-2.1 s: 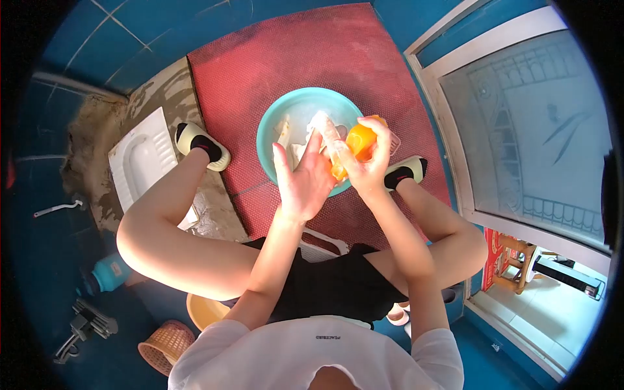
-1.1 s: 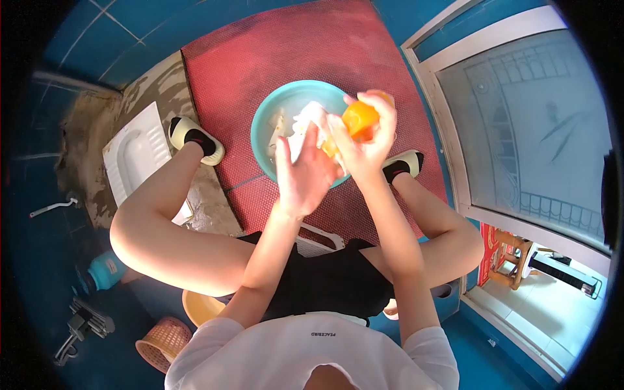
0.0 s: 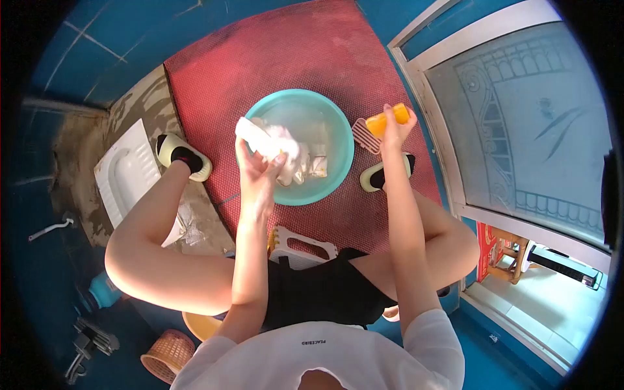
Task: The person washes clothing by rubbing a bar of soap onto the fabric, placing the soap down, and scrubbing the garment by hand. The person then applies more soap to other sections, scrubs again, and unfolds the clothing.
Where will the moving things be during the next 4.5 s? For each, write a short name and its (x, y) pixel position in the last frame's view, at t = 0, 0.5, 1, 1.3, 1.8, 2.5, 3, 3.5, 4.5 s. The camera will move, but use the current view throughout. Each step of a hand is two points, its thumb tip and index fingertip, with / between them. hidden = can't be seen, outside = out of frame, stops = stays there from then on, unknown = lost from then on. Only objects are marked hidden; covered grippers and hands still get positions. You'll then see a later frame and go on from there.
orange bar of soap: (387, 120) (362, 130) (366, 139) stops
white floral shorts: (279, 149) (303, 146) (309, 145) (308, 171) (306, 146) (284, 155) (275, 152) (289, 152) (287, 156)
left hand: (274, 147)/(260, 124) (302, 149)/(301, 141) (317, 159)/(314, 141) (314, 176)/(311, 158) (252, 144)/(263, 169) (283, 141)/(291, 142) (291, 145)/(296, 140) (280, 142)/(292, 136) (286, 148)/(297, 142)
right hand: (385, 106)/(400, 107) (365, 138)/(362, 115) (361, 93)/(351, 90) (311, 163)/(316, 158) (323, 102)/(330, 106) (274, 164)/(281, 165) (277, 165)/(281, 164) (285, 166)/(287, 168) (278, 170)/(277, 167)

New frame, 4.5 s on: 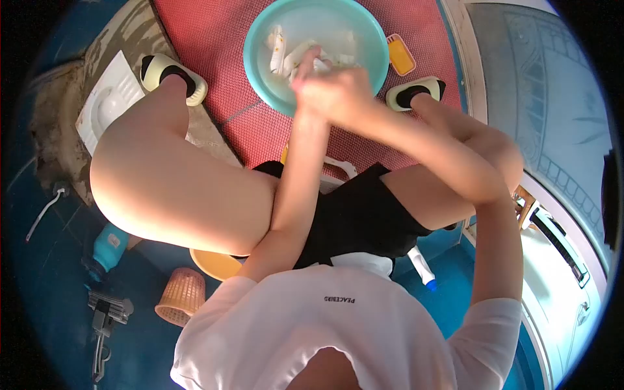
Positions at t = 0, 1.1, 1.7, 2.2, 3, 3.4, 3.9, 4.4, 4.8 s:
white floral shorts: (320, 64) (306, 61) (311, 66) (345, 75) (325, 64) (352, 58) (370, 51) (367, 51) (359, 72)
left hand: (318, 54)/(331, 49) (321, 57)/(336, 51) (318, 61)/(330, 54) (315, 54)/(332, 46) (314, 57)/(332, 48) (315, 42)/(330, 37) (305, 37)/(320, 35) (311, 75)/(312, 65) (348, 88)/(360, 65)
right hand: (310, 80)/(308, 77) (316, 73)/(315, 78) (310, 73)/(312, 73) (306, 87)/(299, 84) (313, 81)/(313, 81) (353, 12)/(351, 25) outside/(407, 6) outside/(393, 12) (355, 58)/(363, 44)

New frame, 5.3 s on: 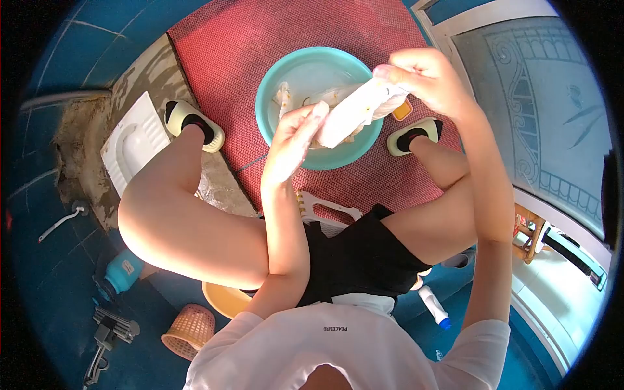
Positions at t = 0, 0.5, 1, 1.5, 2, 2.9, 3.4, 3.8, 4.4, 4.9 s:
white floral shorts: (355, 109) (366, 97) (360, 104) (352, 103) (320, 99) (306, 109) (328, 131) (325, 117) (342, 130) (347, 146)
left hand: (322, 112)/(333, 123) (322, 115)/(321, 117) (315, 105)/(320, 111) (306, 96)/(319, 103) (309, 102)/(324, 94) (315, 105)/(326, 99) (303, 106)/(321, 96) (286, 108)/(304, 99) (311, 100)/(321, 95) (317, 125)/(314, 126)
right hand: (378, 76)/(393, 90) (406, 54)/(413, 68) (394, 65)/(392, 65) (383, 61)/(376, 65) (316, 118)/(319, 113) (306, 119)/(305, 122) (291, 116)/(300, 116) (288, 131)/(297, 126) (374, 116)/(362, 117) (383, 124)/(370, 133)

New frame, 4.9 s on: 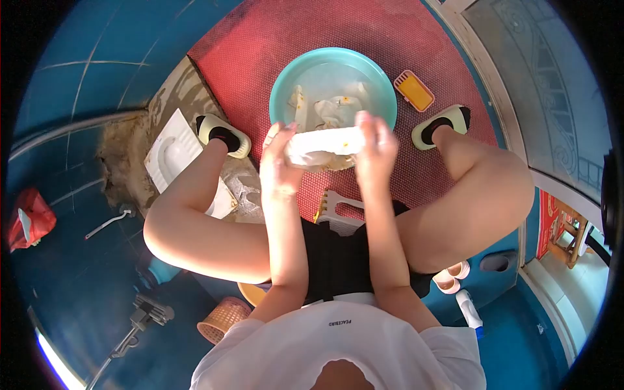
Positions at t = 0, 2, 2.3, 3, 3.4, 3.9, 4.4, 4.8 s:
white floral shorts: (326, 145) (326, 114) (314, 119) (267, 84) (271, 86) (299, 133) (289, 100) (292, 75)
left hand: (294, 129)/(290, 130) (285, 66)/(305, 62) (298, 77)/(294, 70) (225, 33)/(235, 35) (235, 28)/(235, 31) (322, 101)/(290, 117) (209, 62)/(222, 60) (241, 47)/(234, 49)
right hand: (361, 117)/(353, 129) (266, 90)/(266, 84) (266, 93)/(272, 91) (273, 63)/(295, 37) (287, 57)/(296, 57) (292, 86)/(303, 79) (314, 81)/(316, 62) (340, 19)/(340, 34)

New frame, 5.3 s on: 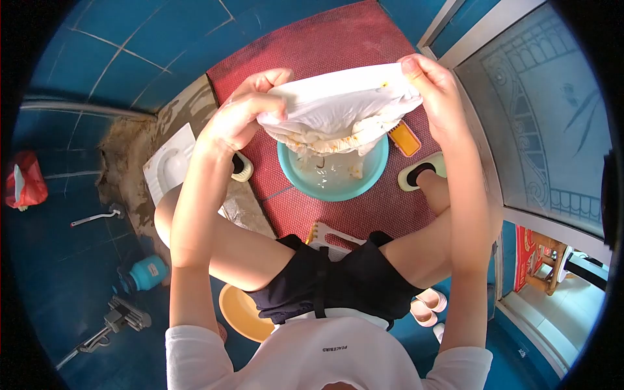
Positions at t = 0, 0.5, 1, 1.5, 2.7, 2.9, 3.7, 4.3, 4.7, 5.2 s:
white floral shorts: (337, 111) (334, 168) (325, 124) (332, 109) (323, 118) (341, 112) (349, 123) (343, 117) (320, 111) (326, 117)
left hand: (287, 112)/(267, 96) (330, 69)/(341, 85) (308, 92)/(309, 94) (279, 117)/(274, 110) (248, 121)/(255, 109) (252, 113)/(268, 105) (307, 117)/(309, 101) (318, 89)/(309, 85) (249, 66)/(248, 72) (223, 95)/(241, 93)
right hand: (405, 61)/(394, 68) (311, 106)/(336, 120) (338, 71)/(341, 81) (375, 72)/(371, 68) (414, 73)/(412, 65) (435, 77)/(427, 68) (390, 94)/(387, 91) (383, 112)/(386, 102) (409, 109)/(401, 95) (440, 111)/(439, 108)

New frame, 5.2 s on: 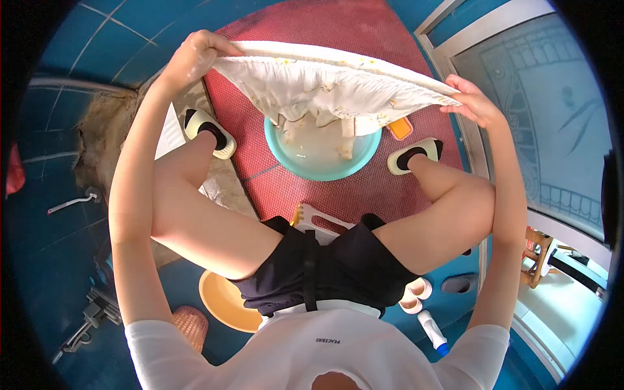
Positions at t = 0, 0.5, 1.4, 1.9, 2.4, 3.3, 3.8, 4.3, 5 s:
white floral shorts: (328, 86) (324, 85) (331, 71) (333, 71) (337, 76) (354, 94) (371, 97) (355, 103) (330, 87)
left hand: (214, 56)/(234, 54) (260, 51)/(260, 46) (229, 35)/(207, 42) (207, 29)/(197, 35) (243, 28)/(240, 35) (281, 91)/(285, 76) (355, 113)/(363, 98) (337, 88)/(334, 88) (324, 57)/(330, 59)
right hand: (445, 93)/(444, 89) (417, 99)/(408, 100) (449, 73)/(449, 80) (465, 76)/(465, 81) (454, 67)/(449, 70) (421, 79)/(424, 71) (402, 91)/(405, 80) (416, 99)/(424, 91) (382, 89)/(383, 77)

